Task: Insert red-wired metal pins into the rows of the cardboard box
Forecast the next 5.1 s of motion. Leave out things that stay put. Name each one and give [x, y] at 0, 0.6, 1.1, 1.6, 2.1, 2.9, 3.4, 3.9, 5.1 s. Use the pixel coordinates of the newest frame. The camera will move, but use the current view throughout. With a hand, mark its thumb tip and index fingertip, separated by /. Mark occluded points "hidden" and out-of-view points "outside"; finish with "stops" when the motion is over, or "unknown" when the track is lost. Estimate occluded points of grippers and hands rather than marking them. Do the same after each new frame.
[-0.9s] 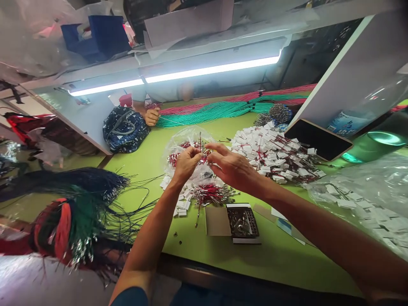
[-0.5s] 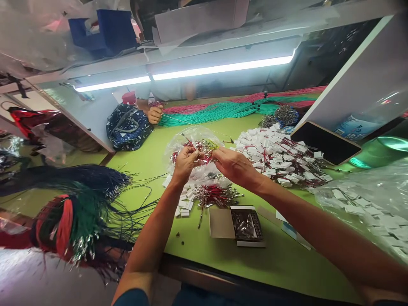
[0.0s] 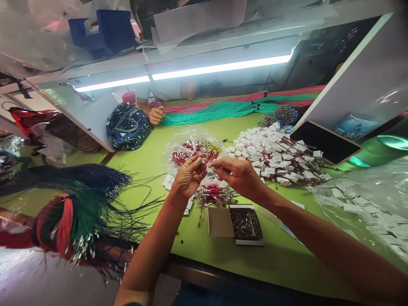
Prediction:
red-wired metal pin: [207, 165] [217, 172] [218, 176] [218, 185] [218, 190] hidden hidden hidden hidden
red-wired metal pin: hidden hidden hidden hidden hidden hidden hidden [189, 138] [213, 172]
left hand: [203, 159]/[199, 156] [216, 169]/[210, 168] [215, 175]/[213, 173] [203, 185]/[201, 179] [207, 191]/[209, 187] [197, 163]/[197, 159] [195, 160]/[197, 159] [187, 138]/[190, 134] [219, 185]/[215, 186]
right hand: [214, 169]/[209, 169] [224, 175]/[222, 181] [222, 179]/[222, 185] [237, 188]/[235, 191] [233, 193]/[236, 197] [242, 221]/[241, 226] [243, 217]/[242, 225] [245, 222]/[248, 229] [227, 173]/[226, 175]

